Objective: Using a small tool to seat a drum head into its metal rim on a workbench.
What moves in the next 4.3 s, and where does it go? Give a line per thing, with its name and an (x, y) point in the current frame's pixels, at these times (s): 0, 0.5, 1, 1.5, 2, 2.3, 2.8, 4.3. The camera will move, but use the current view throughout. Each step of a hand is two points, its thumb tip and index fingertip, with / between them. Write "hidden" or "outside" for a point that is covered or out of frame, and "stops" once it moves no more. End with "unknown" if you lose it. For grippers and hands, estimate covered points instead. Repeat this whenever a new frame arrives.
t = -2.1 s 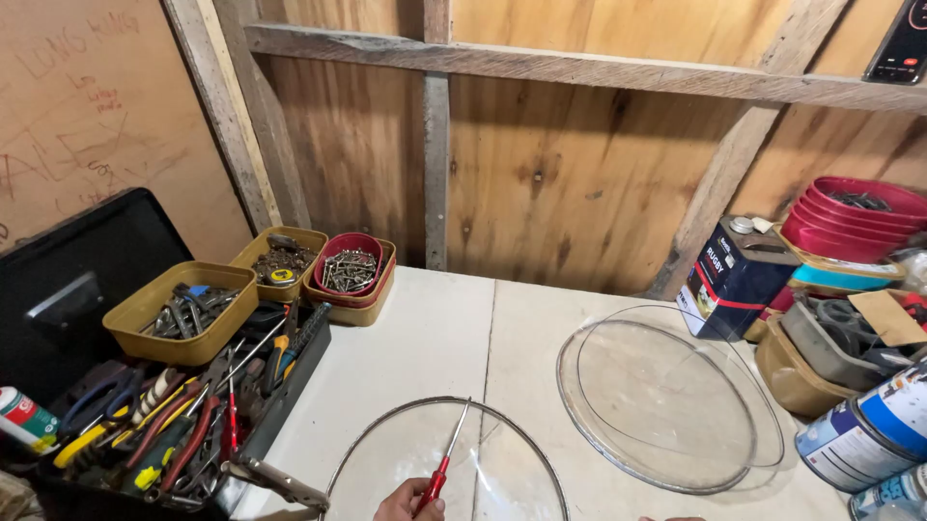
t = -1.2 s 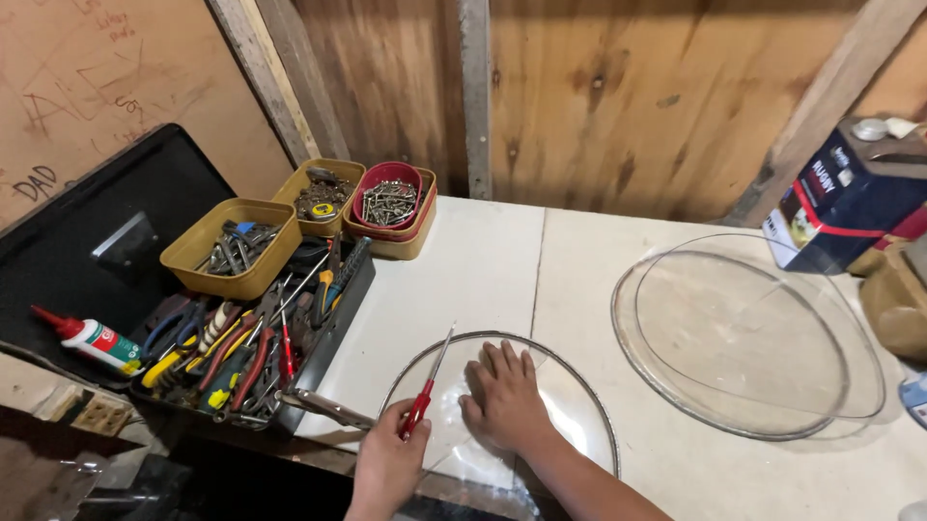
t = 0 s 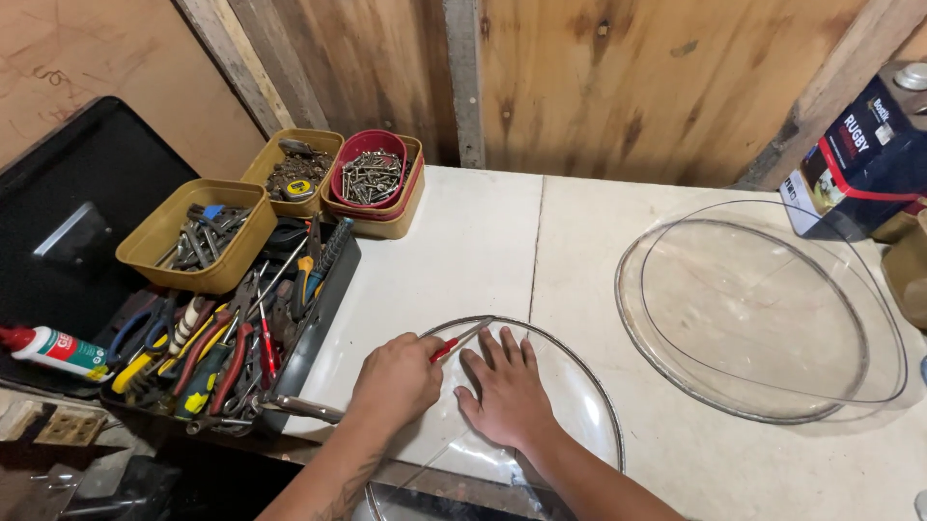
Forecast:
red-handled screwdriver: (450, 346) (462, 345) (463, 344) (465, 342) (470, 344) (464, 341) (471, 338) (482, 333)
left hand: (435, 365)/(440, 350) (452, 358)/(449, 354) (459, 352)/(458, 352) (458, 354)/(457, 343) (456, 368)/(458, 353) (458, 351)/(456, 341) (461, 358)/(461, 353) (454, 357)/(465, 360)

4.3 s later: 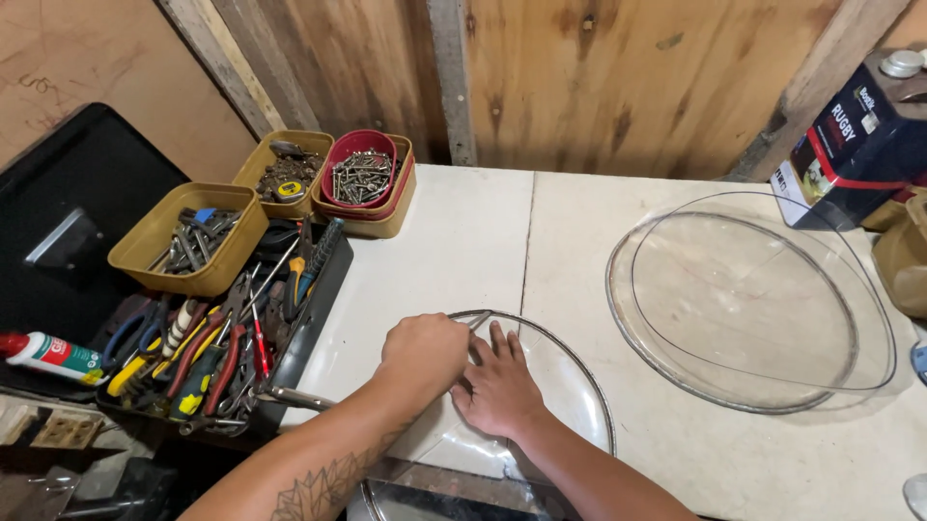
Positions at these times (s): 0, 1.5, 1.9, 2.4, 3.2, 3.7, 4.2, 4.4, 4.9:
left hand: (441, 353)/(453, 356) (440, 353)/(449, 353) (447, 347)/(442, 346) (456, 337)/(437, 341) (442, 354)/(454, 355) (442, 350)/(451, 353) (445, 349)/(454, 350) (455, 342)/(442, 344) (449, 335)/(438, 339)

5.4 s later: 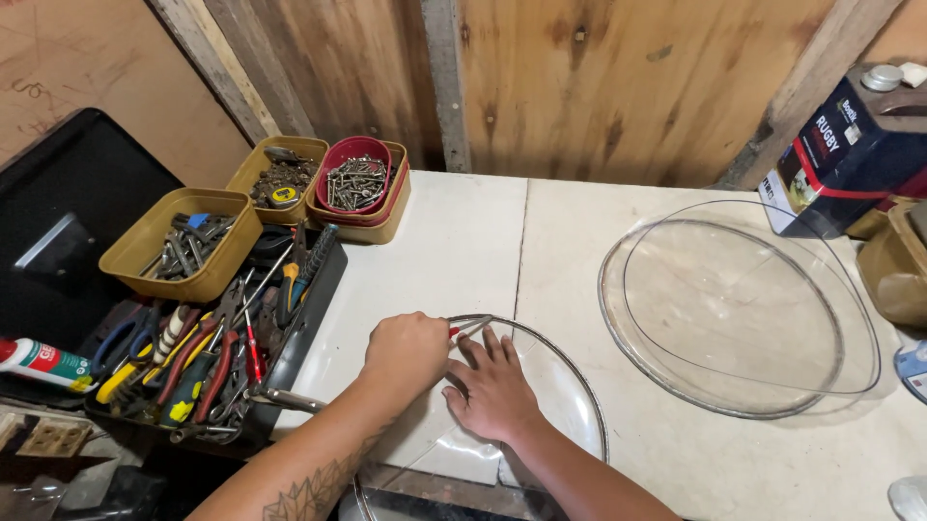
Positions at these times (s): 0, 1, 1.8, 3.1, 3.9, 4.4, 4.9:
red-handled screwdriver: (455, 331) (468, 332) (456, 335) (479, 322) (464, 331) stops
left hand: (437, 348)/(433, 344) (449, 355)/(446, 347) (455, 336)/(437, 340) (449, 343)/(457, 347) (436, 347)/(442, 351) (442, 356)/(459, 327) (455, 339)/(458, 332)

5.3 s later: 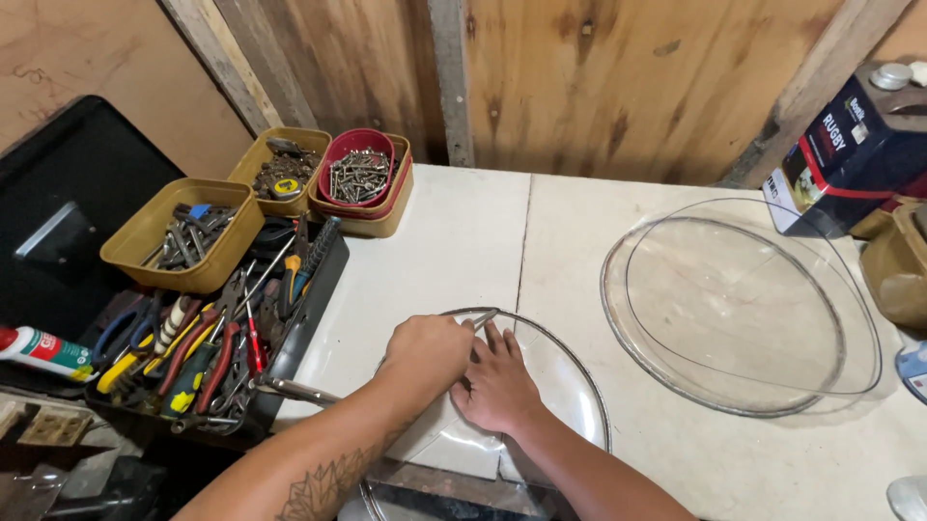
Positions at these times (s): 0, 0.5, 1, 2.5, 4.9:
red-handled screwdriver: (474, 324) (467, 326) (467, 325) (458, 338) (431, 391)
left hand: (450, 348)/(457, 339) (443, 345)/(447, 339) (439, 346)/(445, 336) (447, 363)/(448, 343) outside/(599, 458)

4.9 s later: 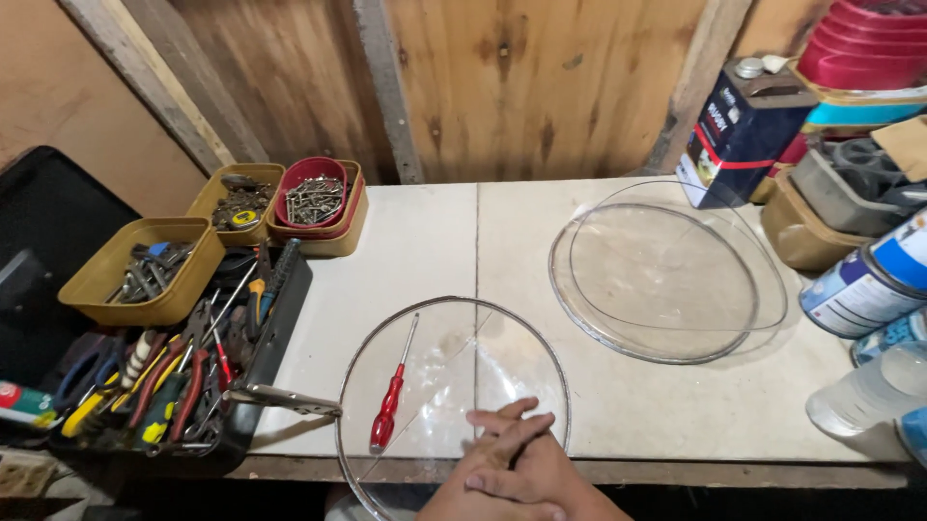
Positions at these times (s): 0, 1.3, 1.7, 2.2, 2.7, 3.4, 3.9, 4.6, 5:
left hand: (561, 514)/(552, 413) (532, 451)/(522, 385) (532, 448)/(520, 384) (533, 454)/(521, 385) (533, 455)/(522, 385) (534, 455)/(521, 385) (534, 454)/(522, 385) (541, 458)/(508, 375) (471, 416)/(457, 382)

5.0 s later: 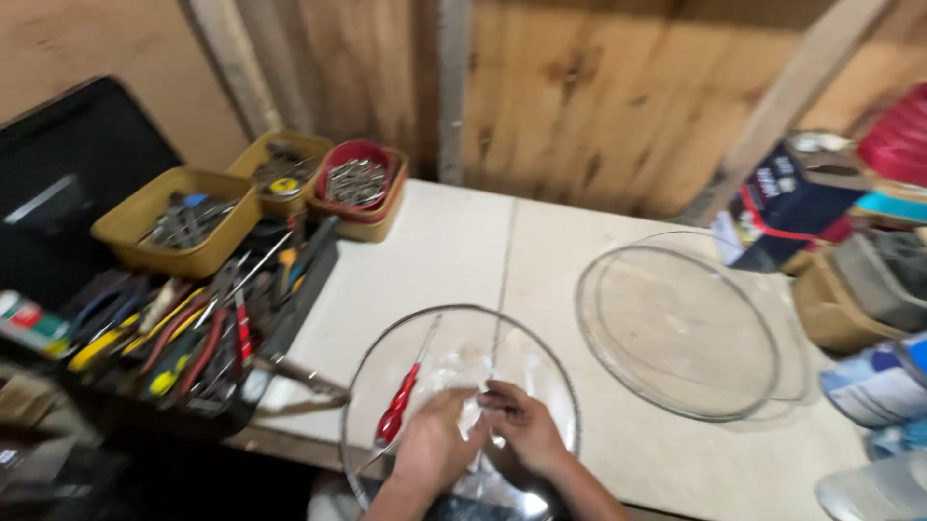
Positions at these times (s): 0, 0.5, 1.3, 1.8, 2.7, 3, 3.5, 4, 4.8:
red-handled screwdriver: (411, 378) (414, 368) (421, 374) (436, 354) (447, 341) stops
clear drum head with metal rim: (461, 417) (461, 417) (475, 423) (485, 433) stops
left hand: (485, 424)/(476, 388) (414, 404)/(406, 370) (413, 400)/(407, 381) (424, 375)/(425, 355) (435, 361)/(436, 345) (431, 355)/(437, 344) (436, 355)/(431, 342) (438, 350)/(418, 353) (435, 354)/(422, 356)
right hand: (486, 417)/(487, 384) (472, 407)/(473, 387) (455, 386)/(461, 348) (464, 399)/(469, 361) (461, 400)/(469, 370) (454, 396)/(463, 370) (441, 384)/(435, 362) stops

